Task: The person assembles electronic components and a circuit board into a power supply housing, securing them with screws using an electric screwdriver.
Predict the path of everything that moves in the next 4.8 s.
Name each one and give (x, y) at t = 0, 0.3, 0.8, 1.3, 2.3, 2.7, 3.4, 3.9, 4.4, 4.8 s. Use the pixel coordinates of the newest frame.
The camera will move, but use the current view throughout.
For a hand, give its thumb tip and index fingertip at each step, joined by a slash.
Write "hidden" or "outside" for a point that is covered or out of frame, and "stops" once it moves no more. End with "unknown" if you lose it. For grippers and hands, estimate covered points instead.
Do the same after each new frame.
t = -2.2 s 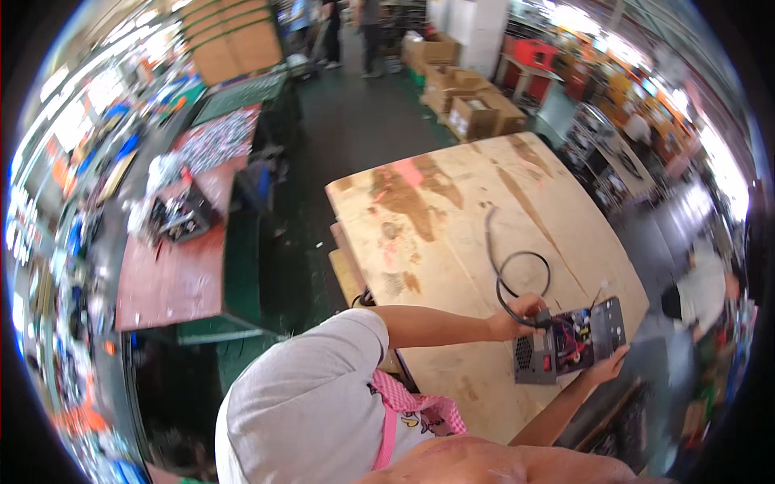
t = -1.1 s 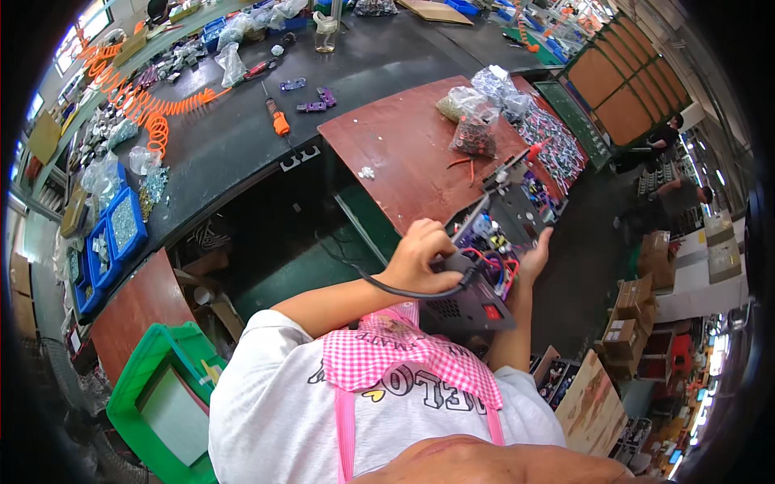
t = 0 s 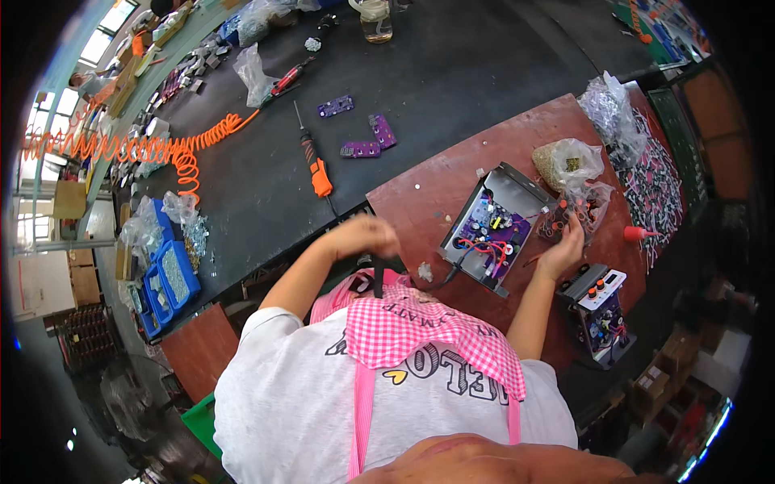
orange and black electric screwdriver: (314, 163) (322, 178) (343, 184) (427, 226) (511, 344) (518, 348) (527, 362) (518, 352) (505, 347) (504, 345)
small purple circuit board: (360, 149) (360, 149) (360, 149) (373, 157) (342, 171) (334, 169) (535, 201) (537, 203) (542, 204) (544, 204)
left hand: (392, 239)/(392, 242) (326, 137)/(308, 129) (332, 146)/(334, 145) (367, 168)/(372, 146) (333, 168)/(345, 157) (341, 181)/(333, 163) (515, 184)/(521, 177) (514, 192)/(516, 189) (518, 192)/(518, 188) (521, 184)/(524, 175)
right hand: (576, 229)/(572, 214) (556, 260)/(549, 243) (345, 185)/(355, 171) (391, 245)/(410, 228) (492, 362)/(501, 337) (504, 364)/(510, 337) (511, 377)/(517, 353) (501, 365)/(509, 345) (489, 360)/(497, 341) (486, 357)/(495, 339)

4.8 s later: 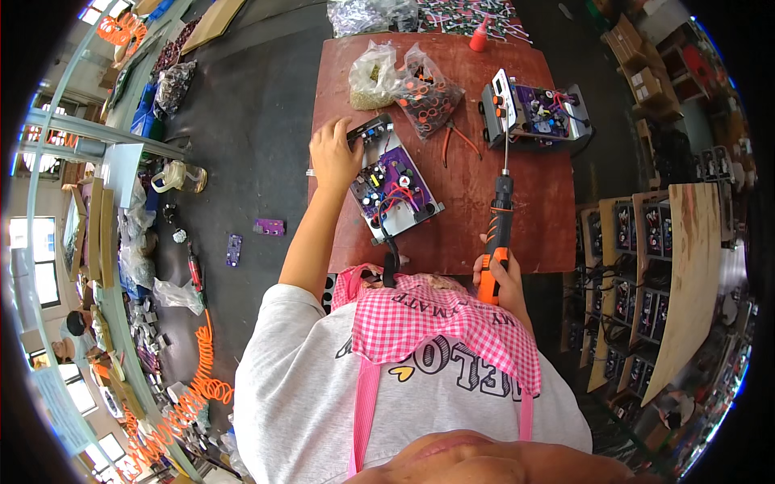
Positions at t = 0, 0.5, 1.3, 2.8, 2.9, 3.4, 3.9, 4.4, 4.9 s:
orange and black electric screwdriver: (499, 230) (488, 219) (489, 242) (452, 239) (453, 243) (458, 253) (458, 256) (454, 255) (449, 250)
small purple circuit board: (373, 132) (393, 132) (387, 133) stops
small screw: hidden hidden hidden (370, 114) (377, 126) (382, 142) (384, 150) (386, 143) (391, 142)
left hand: (359, 139)/(352, 132) (378, 137)/(371, 129) (377, 77)/(380, 74) (368, 117)/(381, 123) (369, 123)/(382, 126) (377, 139)/(387, 140) (379, 146)/(390, 146) (381, 141)/(394, 140) (385, 141)/(396, 135)
right hand: (492, 258)/(486, 237) (479, 238)/(478, 219) (475, 284)/(480, 262) (463, 289)/(466, 249) (464, 292)/(467, 251) (468, 301)/(474, 260) (467, 304)/(473, 267) (464, 299)/(465, 266) (458, 292)/(459, 262)

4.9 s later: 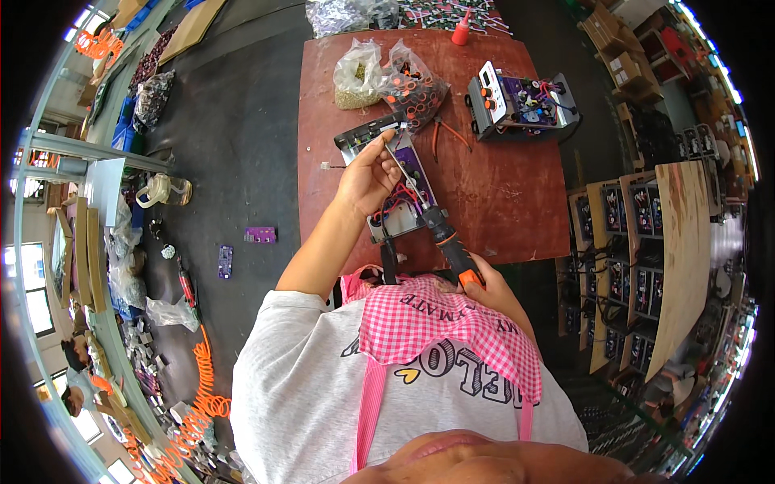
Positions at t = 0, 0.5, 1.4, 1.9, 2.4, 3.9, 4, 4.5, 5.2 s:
orange and black electric screwdriver: (449, 244) (448, 242) (457, 231) (456, 216) hidden (441, 216) stops
left hand: (378, 138)/(389, 132) (374, 139)/(384, 132) (373, 138)/(371, 130) (373, 135)/(370, 131) (372, 134)/(369, 132) (381, 120)/(380, 119) (381, 120)/(380, 119) (382, 117)/(380, 115) (364, 77)/(365, 75)
right hand: (463, 285)/(459, 256) (462, 284)/(459, 253) (463, 273)/(470, 240) (459, 255)/(480, 217) unknown

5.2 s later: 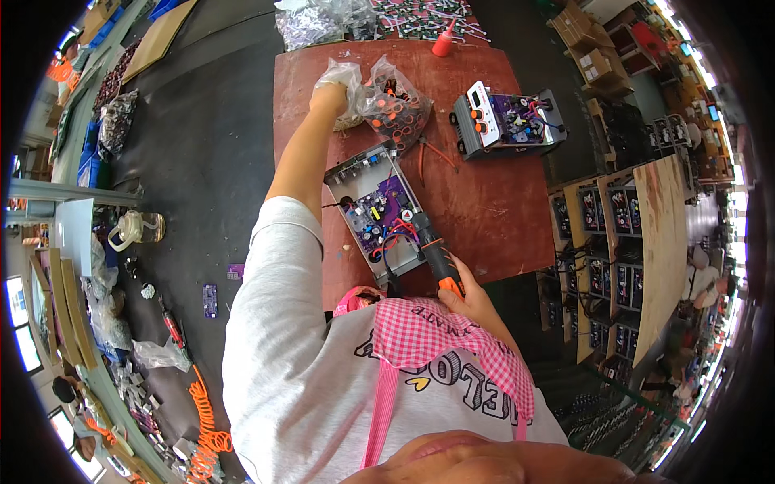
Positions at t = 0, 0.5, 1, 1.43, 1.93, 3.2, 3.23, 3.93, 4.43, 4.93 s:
orange and black electric screwdriver: (434, 252) (453, 251) (441, 260) (431, 291) (457, 322) (391, 323) (390, 324) (385, 324) (387, 322) (382, 307)
small screw: hidden hidden (335, 84) (320, 185) (338, 248) (303, 224) (303, 224) (304, 223) (307, 215) hidden
left hand: (342, 94)/(342, 92) (342, 100)/(342, 97) (336, 86)/(334, 87) (305, 187)/(315, 179) (336, 254)/(343, 238) (295, 222)/(303, 218) (295, 222)/(303, 219) (297, 220)/(307, 220) (302, 218)/(315, 208) (331, 158)/(330, 152)
right hand: (438, 290)/(452, 254) (451, 299)/(473, 258) (443, 308)/(454, 269) (455, 338)/(446, 283) (481, 362)/(470, 311) (402, 368)/(409, 319) (401, 368)/(408, 319) (397, 368)/(405, 320) (399, 365)/(403, 320) (385, 339)/(392, 304)

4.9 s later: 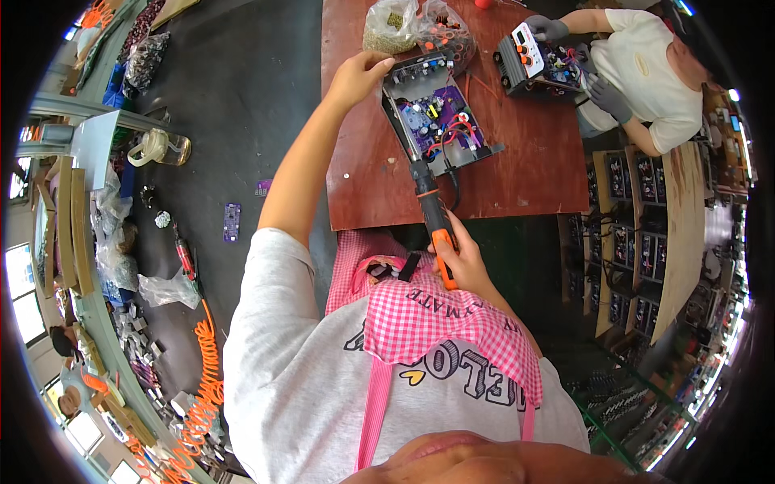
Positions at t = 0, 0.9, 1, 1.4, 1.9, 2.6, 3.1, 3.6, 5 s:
orange and black electric screwdriver: (432, 212) (420, 193) (419, 194) (420, 191) stops
right hand: (434, 246)/(441, 212) (418, 217)/(428, 193) (420, 214)/(428, 190) (420, 211)/(428, 189) (424, 208)/(428, 188) (421, 208)/(427, 187) (416, 210)/(427, 187) stops

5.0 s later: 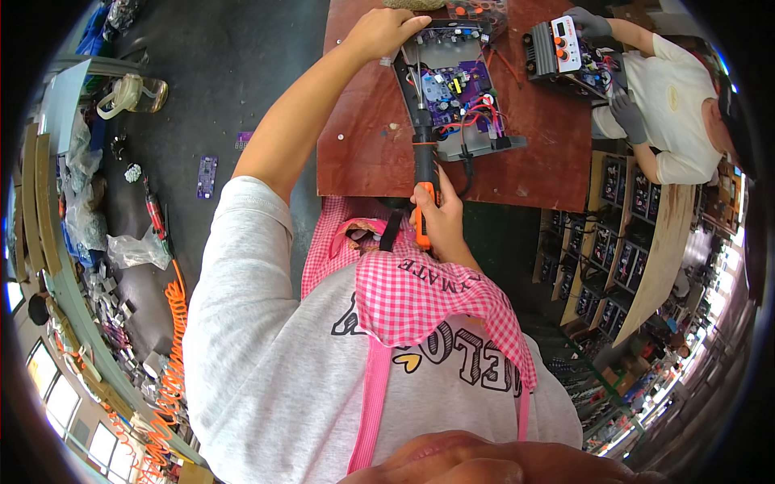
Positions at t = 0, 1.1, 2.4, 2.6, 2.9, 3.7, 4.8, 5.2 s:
open gray power supply housing: (455, 90) (447, 93) (511, 133) (517, 150) (537, 174) (492, 154) (527, 171) (525, 164)
orange and black electric screwdriver: (424, 165) (329, 173) (294, 140) stops
left hand: (427, 22)/(410, 26) (345, 185)/(338, 183) (494, 105)/(504, 85) (525, 140)/(544, 118) (527, 141)/(515, 136) (462, 116)/(470, 125) (535, 148)/(536, 139) outside
right hand: (416, 187)/(430, 162) (413, 217)/(412, 193) (558, 153)/(558, 137) (554, 155)/(553, 140) (586, 169)/(583, 157) (548, 103)/(544, 96) (546, 155)/(554, 152) (544, 152)/(551, 151)

